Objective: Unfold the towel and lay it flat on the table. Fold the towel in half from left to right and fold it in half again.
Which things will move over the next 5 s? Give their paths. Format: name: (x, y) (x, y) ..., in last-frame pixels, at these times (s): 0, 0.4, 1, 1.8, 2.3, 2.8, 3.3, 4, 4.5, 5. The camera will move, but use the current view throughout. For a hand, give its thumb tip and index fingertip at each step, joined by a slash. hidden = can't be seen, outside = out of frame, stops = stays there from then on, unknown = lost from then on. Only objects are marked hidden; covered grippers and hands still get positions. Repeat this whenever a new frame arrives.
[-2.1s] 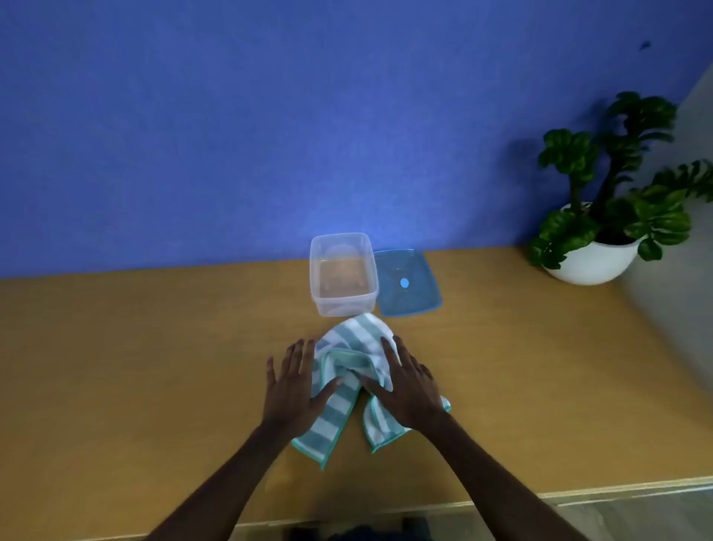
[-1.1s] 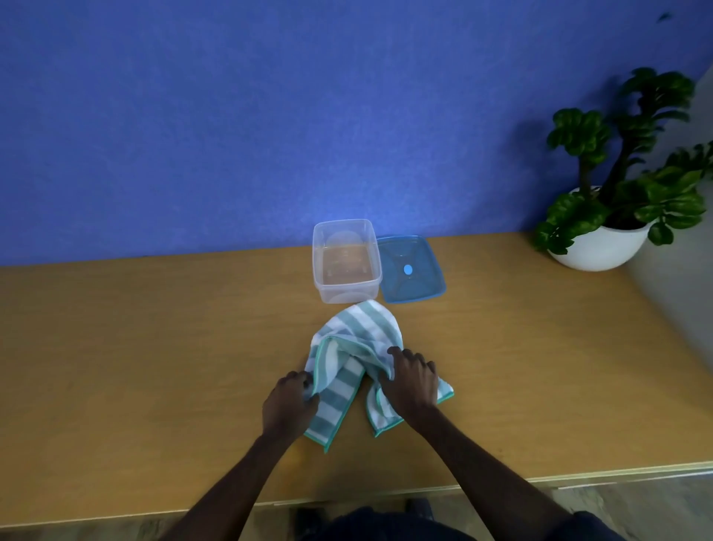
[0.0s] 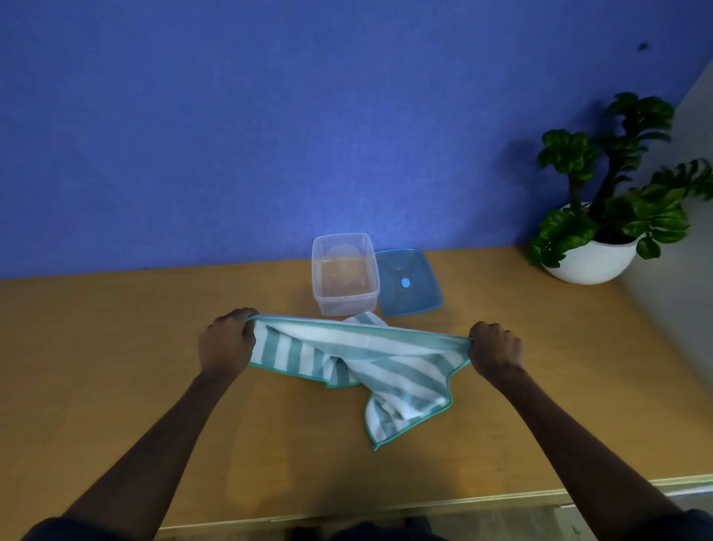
green and white striped towel: (368, 357) (374, 321) (375, 312) (371, 390) (371, 398) (372, 399) (368, 395) (365, 401) (323, 380) (306, 386)
left hand: (245, 330)/(255, 314) (233, 286)/(242, 271) (223, 342)/(231, 331) (237, 482)/(248, 475) (246, 473)/(246, 494) (278, 451)/(275, 439) (375, 400)/(370, 400) (407, 316)/(397, 321) (345, 282)/(335, 298) (278, 298)/(273, 305)
right hand: (479, 342)/(477, 336) (513, 280)/(507, 278) (525, 328)/(515, 326) (522, 471)/(519, 463) (515, 458)/(522, 449) (515, 456)/(519, 458) (492, 434)/(492, 417) (400, 449)/(403, 433) (308, 438)/(313, 426) (234, 446)/(236, 435)

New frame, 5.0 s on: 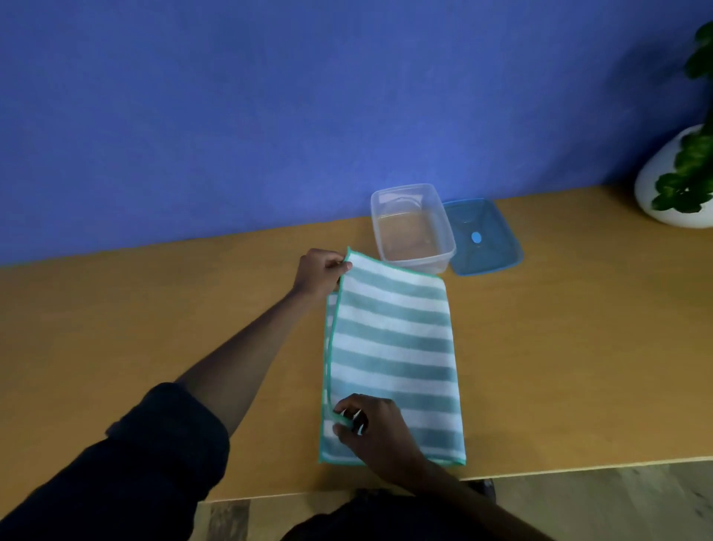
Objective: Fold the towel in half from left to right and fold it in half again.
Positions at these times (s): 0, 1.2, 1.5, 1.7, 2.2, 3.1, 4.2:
green and white striped towel: (392, 359) (386, 367) (387, 366) (385, 368) (385, 371) (386, 373) (387, 381)
left hand: (348, 265)/(343, 273) (324, 300)/(322, 303) (322, 304)/(319, 311) (319, 306)/(316, 313) (326, 354)/(316, 352) (333, 466)/(332, 470) (357, 504)/(349, 472)
right hand: (333, 427)/(331, 414) (334, 448)/(331, 430) (327, 461)/(326, 442) (326, 465)/(325, 446) (336, 477)/(337, 450) (474, 448)/(462, 423) (486, 460)/(472, 432)

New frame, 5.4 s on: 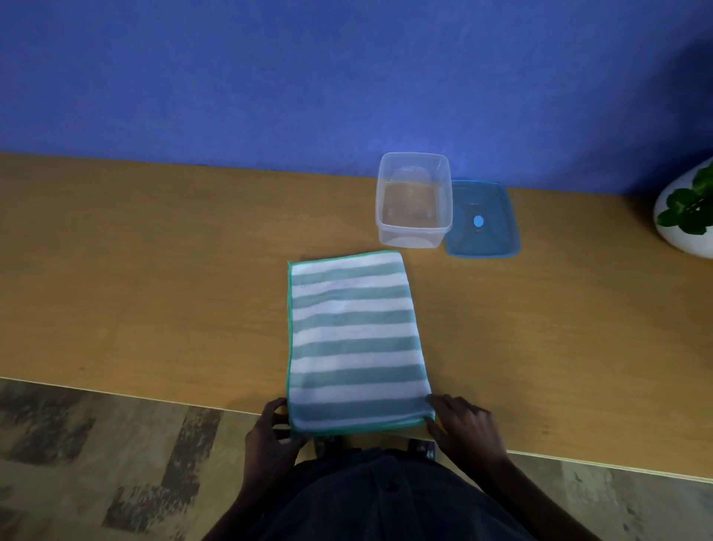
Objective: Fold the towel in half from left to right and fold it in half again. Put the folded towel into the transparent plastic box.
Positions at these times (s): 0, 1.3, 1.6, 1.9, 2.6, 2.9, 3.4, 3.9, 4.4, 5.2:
green and white striped towel: (354, 340) (358, 341) (356, 344) (356, 343) (354, 305) (350, 291) (352, 293) (352, 292) (334, 278) (300, 278)
left hand: (311, 439)/(294, 401) (290, 450)/(300, 424) (289, 425)/(295, 415) (287, 429)/(293, 419) (282, 307)/(284, 305) (290, 259)/(291, 264) (297, 259)/(294, 259) (352, 301)/(348, 271) (387, 251)/(374, 272) (283, 271)/(274, 271)
right hand: (430, 438)/(431, 411) (439, 435)/(427, 408) (428, 425)/(419, 389) (433, 454)/(410, 418) (428, 293)/(426, 288) (408, 258)/(407, 249) (405, 261)/(411, 256) (391, 281)/(412, 284) (370, 297)/(374, 272) (285, 318)/(282, 298)

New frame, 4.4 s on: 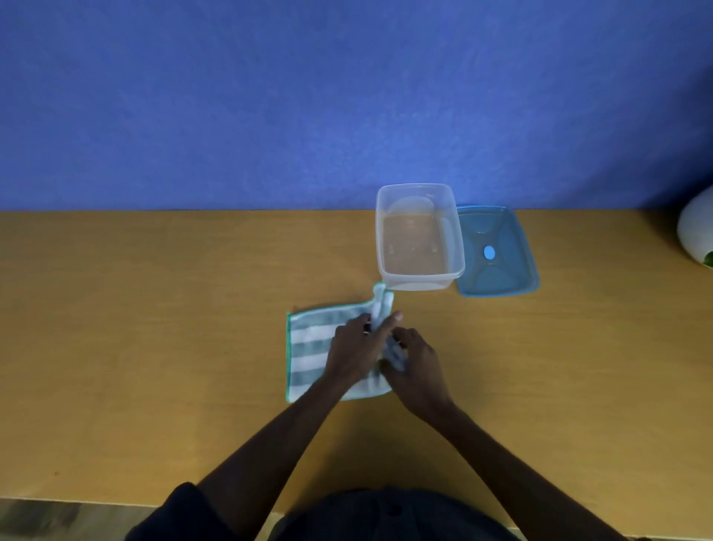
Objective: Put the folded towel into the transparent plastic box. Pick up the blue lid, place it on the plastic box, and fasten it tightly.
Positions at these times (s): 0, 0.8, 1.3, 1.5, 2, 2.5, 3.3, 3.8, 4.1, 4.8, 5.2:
green and white striped towel: (340, 346) (301, 345) (302, 350) (302, 350) (303, 358) (355, 305) (418, 228) (414, 243) (417, 259) (414, 334) (412, 333)
transparent plastic box: (419, 236) (419, 236) (419, 236) (419, 236) (419, 236) (419, 236) (419, 236) (415, 238) (421, 254) (417, 327) (419, 330)
left hand: (399, 314)/(384, 334) (280, 337)/(270, 335) (304, 356)/(292, 326) (306, 355)/(290, 323) (279, 364)/(263, 357) (332, 310)/(336, 310) (395, 221)/(387, 237) (381, 243)/(380, 240) (384, 259)/(389, 252) (377, 338)/(381, 323) (379, 319)/(360, 303)
right hand: (383, 366)/(384, 335) (288, 404)/(282, 376) (314, 357)/(316, 322) (311, 358)/(317, 319) (316, 348)/(326, 338) (383, 299)/(387, 293) (443, 220)/(447, 224) (454, 250)/(456, 233) (465, 268)/(462, 250) (467, 350)/(466, 321) (489, 300)/(493, 303)

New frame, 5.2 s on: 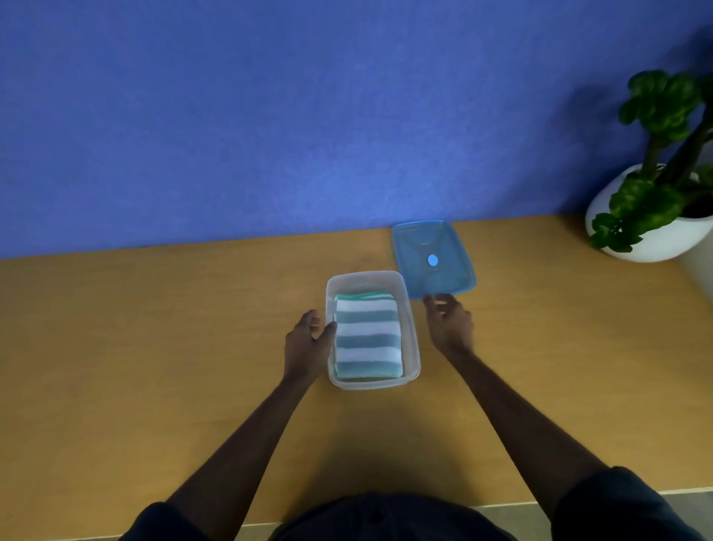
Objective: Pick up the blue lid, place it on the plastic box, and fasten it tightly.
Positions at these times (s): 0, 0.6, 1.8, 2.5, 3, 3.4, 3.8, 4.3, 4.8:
blue plastic lid: (432, 259) (434, 260) (426, 242) (391, 271) (380, 325) (377, 329) (368, 329) stops
left hand: (332, 323)/(316, 311) (330, 287)/(325, 278) (375, 261)/(381, 254) (340, 273)/(343, 257) (340, 321)/(330, 299) (339, 327)/(326, 306) (327, 333)/(319, 312) (326, 281)/(327, 278) (325, 278)/(330, 281)
right hand: (427, 296)/(434, 300) (453, 286)/(483, 279) (477, 240)/(484, 217) (436, 285)/(441, 252) (417, 326)/(426, 314) (409, 326)/(421, 315) (397, 323)/(410, 311) (394, 320)/(406, 307) (394, 272)/(390, 274)

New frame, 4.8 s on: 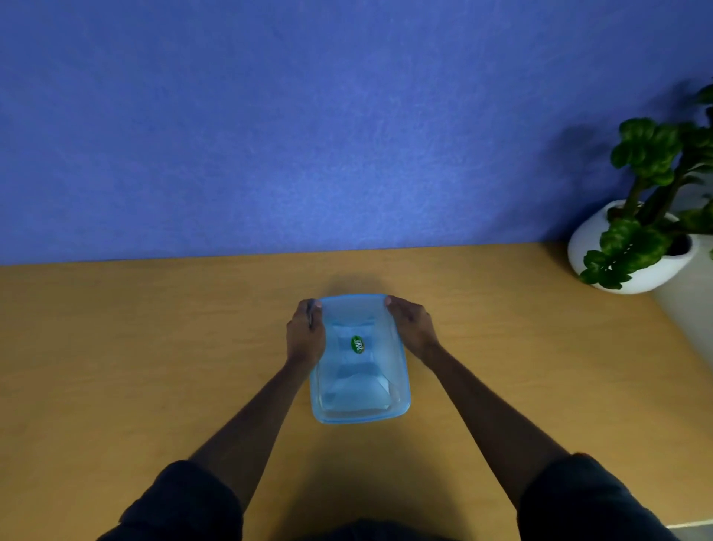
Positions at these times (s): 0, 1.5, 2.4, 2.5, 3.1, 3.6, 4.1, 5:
left hand: (314, 304)/(320, 307) (324, 348)/(310, 330) (324, 307)/(327, 306) (324, 307)/(325, 306) (322, 301)/(334, 315) (323, 302)/(333, 319) (316, 316)/(322, 308) (336, 334)/(321, 314)
right hand: (388, 300)/(382, 301) (404, 393)/(401, 378) (400, 309)/(392, 311) (392, 297)/(383, 306) (389, 296)/(380, 308) (388, 294)/(383, 311) (396, 313)/(400, 306) (388, 342)/(404, 319)

